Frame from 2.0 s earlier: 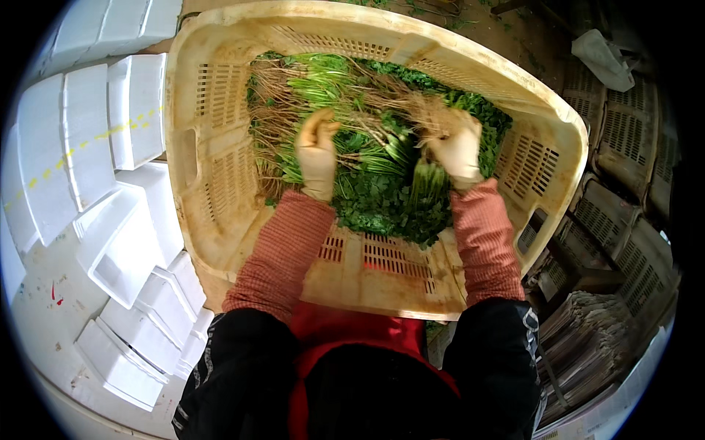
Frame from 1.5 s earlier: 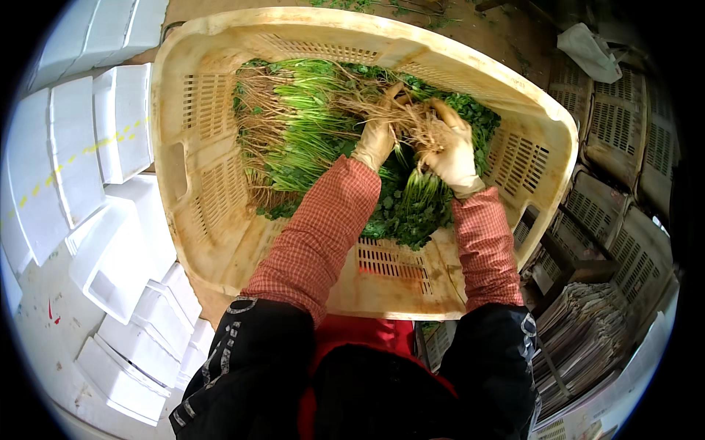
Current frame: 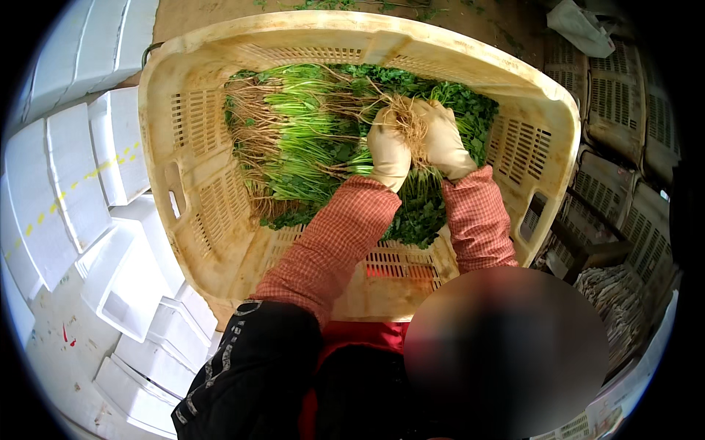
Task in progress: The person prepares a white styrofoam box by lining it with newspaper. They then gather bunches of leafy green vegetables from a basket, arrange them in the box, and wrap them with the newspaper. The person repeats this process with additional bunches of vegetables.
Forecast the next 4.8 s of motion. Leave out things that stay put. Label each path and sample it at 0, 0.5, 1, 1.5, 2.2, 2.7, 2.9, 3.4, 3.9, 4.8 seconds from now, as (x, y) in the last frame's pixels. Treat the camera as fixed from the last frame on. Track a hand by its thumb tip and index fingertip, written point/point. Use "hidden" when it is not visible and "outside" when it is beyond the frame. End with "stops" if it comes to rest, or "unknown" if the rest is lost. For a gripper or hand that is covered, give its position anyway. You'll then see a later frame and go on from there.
large bunch of cilantro with roots: (416, 159) (448, 164) (447, 159) (467, 158) (567, 263) (524, 401) outside (464, 424) (489, 347) (493, 357)
left hand: (392, 110)/(398, 104) (338, 102)/(347, 100) (441, 118)/(442, 99) (425, 107)/(431, 87) (408, 108)/(417, 90) (542, 375)/(560, 371) outside/(554, 409) (488, 427)/(487, 411) (507, 352)/(510, 332) (506, 349)/(514, 332)
right hand: (404, 131)/(404, 100) (448, 134)/(450, 118) (431, 154)/(440, 125) (473, 154)/(483, 147) (578, 310)/(587, 299) (487, 429)/(499, 423) outside (492, 439)/(495, 437) (534, 341)/(527, 340) (495, 367)/(495, 367)

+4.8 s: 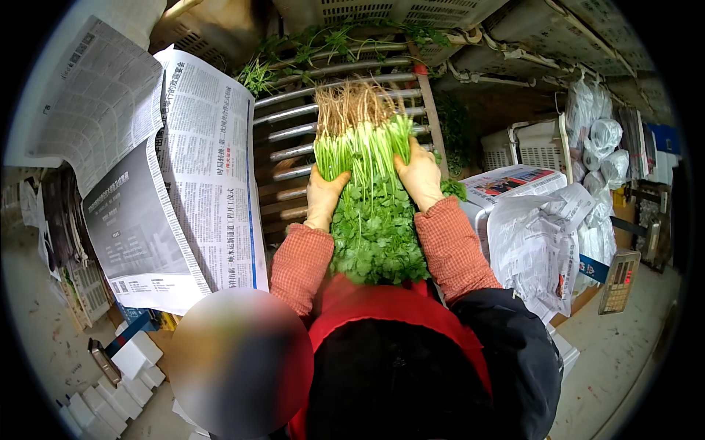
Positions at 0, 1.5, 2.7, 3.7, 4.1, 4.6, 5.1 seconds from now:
large bunch of cilantro with roots: (369, 181) (371, 192) (383, 183) (460, 202) (579, 325) (511, 268) (515, 260)
left hand: (345, 173)/(325, 164) (335, 166)/(322, 166) (348, 167)/(327, 165) (429, 233)/(419, 179) (568, 333)/(576, 307) (508, 274)/(504, 274) (509, 261)/(496, 258)
right hand: (394, 158)/(414, 136) (343, 136)/(345, 127) (408, 85)/(414, 69) (462, 256)/(499, 190) (586, 346)/(613, 320) (524, 273)/(532, 250) (526, 262)/(536, 243)

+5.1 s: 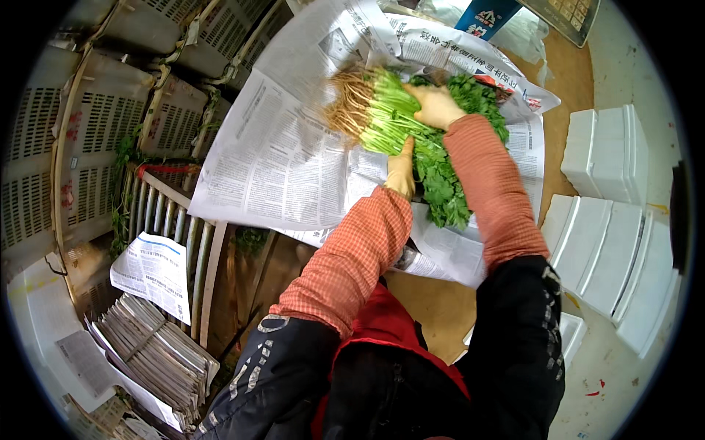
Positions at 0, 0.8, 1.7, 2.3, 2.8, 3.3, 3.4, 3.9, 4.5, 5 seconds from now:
large bunch of cilantro with roots: (413, 126) (413, 123) (415, 153) (420, 153) (431, 153) (432, 151) (425, 152) (432, 153) (431, 154) (418, 156)
small cilantro sprig: hidden hidden hidden hidden (483, 87) (476, 77) (492, 86) (550, 127) (496, 99) (446, 81)
left hand: (408, 136)/(404, 146) (423, 143)/(407, 129) (423, 113)/(406, 114) (425, 122)/(409, 120) (426, 125)/(409, 125) (422, 125)/(408, 125) (420, 126)/(407, 126) (417, 123)/(407, 123) (421, 127)/(407, 129) (420, 123)/(414, 101)
right hand: (421, 114)/(406, 85) (428, 91)/(436, 86) (434, 83)/(441, 83) (426, 90)/(429, 87) (488, 74)/(486, 72) (473, 54)/(472, 45) (429, 54)/(427, 48) (610, 139)/(605, 130) (456, 59)/(450, 52) (393, 81)/(392, 74)

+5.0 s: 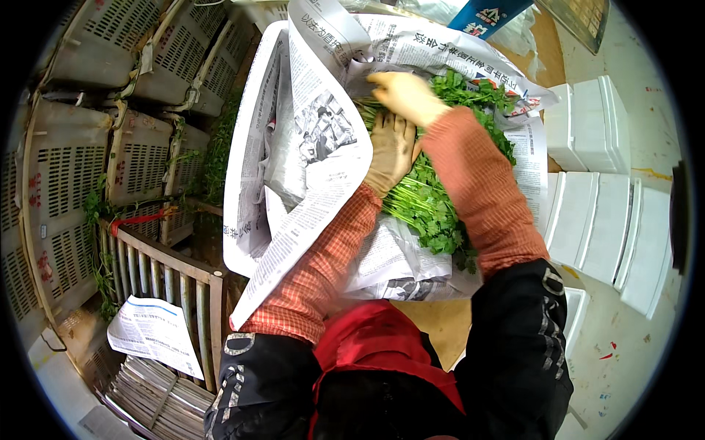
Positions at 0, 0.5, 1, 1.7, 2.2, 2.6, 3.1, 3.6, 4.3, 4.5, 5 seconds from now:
large bunch of cilantro with roots: (419, 176) (424, 161) (421, 154) (422, 154) (413, 150) (404, 149) (410, 149) (402, 145) stops
newspaper lining sheets: (386, 231) (386, 231) (386, 231) (386, 231) (356, 240) (402, 237) stops
left hand: (417, 138)/(408, 114) (425, 155)/(417, 130) (420, 171)/(419, 141) (380, 193)/(367, 182) (314, 155)/(314, 142) (400, 178)/(392, 152) (411, 177)/(402, 142) (413, 178)/(405, 144) (399, 166)/(391, 132) (396, 159)/(387, 128) (343, 148)/(338, 127)
right hand: (382, 93)/(378, 84) (440, 158)/(444, 138) (432, 131)/(431, 117) (441, 213)/(452, 210) (448, 190)/(450, 181) (428, 138)/(433, 98) (441, 131)/(447, 110) (437, 120)/(443, 102) (413, 152)/(425, 125) (408, 151)/(418, 125) (417, 135)/(421, 114)

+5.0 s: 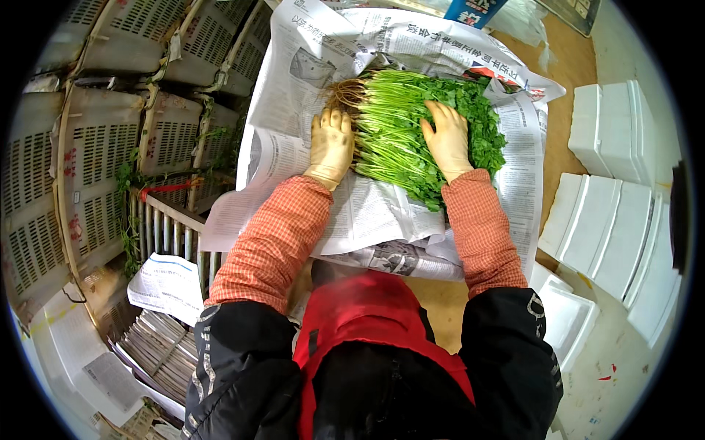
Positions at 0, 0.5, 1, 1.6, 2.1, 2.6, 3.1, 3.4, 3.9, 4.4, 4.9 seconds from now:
large bunch of cilantro with roots: (408, 130) (404, 131) (408, 135) (407, 142) (400, 130) (395, 123) (382, 119) (391, 122) (388, 123) (398, 120) (407, 128)
newspaper lining sheets: (374, 203) (366, 200) (374, 203) (373, 207) (357, 200) (354, 192) (354, 194) (348, 200) (347, 199) (350, 201) (381, 211)
left hand: (349, 129)/(345, 110) (330, 116)/(325, 107) (330, 116)/(325, 104) (352, 134)/(345, 134) (299, 96)/(270, 73) (301, 95)/(271, 72) (305, 95)/(273, 72) (305, 96)/(276, 72) (308, 96)/(277, 73) (306, 97)/(276, 73) (395, 134)/(388, 102)
right hand: (420, 120)/(425, 100) (370, 106)/(378, 80) (428, 107)/(442, 89) (425, 106)/(434, 85) (357, 104)/(363, 79) (352, 85)/(355, 79) (347, 91)/(350, 69) (340, 149)/(349, 115) (339, 136)/(346, 123) (325, 137)/(331, 119) (421, 115)/(434, 92)

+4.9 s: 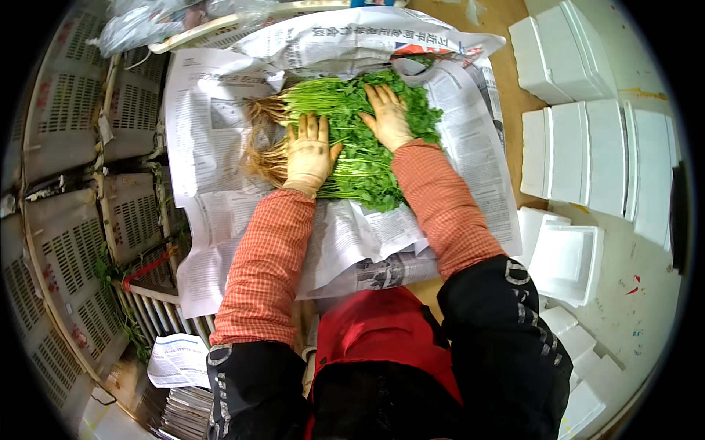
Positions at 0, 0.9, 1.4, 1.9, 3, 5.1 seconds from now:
large bunch of cilantro with roots: (347, 137) (357, 144) (348, 145) (333, 145) (310, 421) hidden
left hand: (340, 143)/(322, 113) (338, 144)/(328, 116) (341, 148)/(331, 120) (350, 156)/(338, 127) (339, 401)/(332, 397) (370, 399)/(371, 398)
right hand: (361, 113)/(366, 85) (465, 82)/(472, 80) (412, 112)/(411, 86) (349, 116)/(350, 86) (287, 387)/(274, 390) (351, 402)/(351, 401)

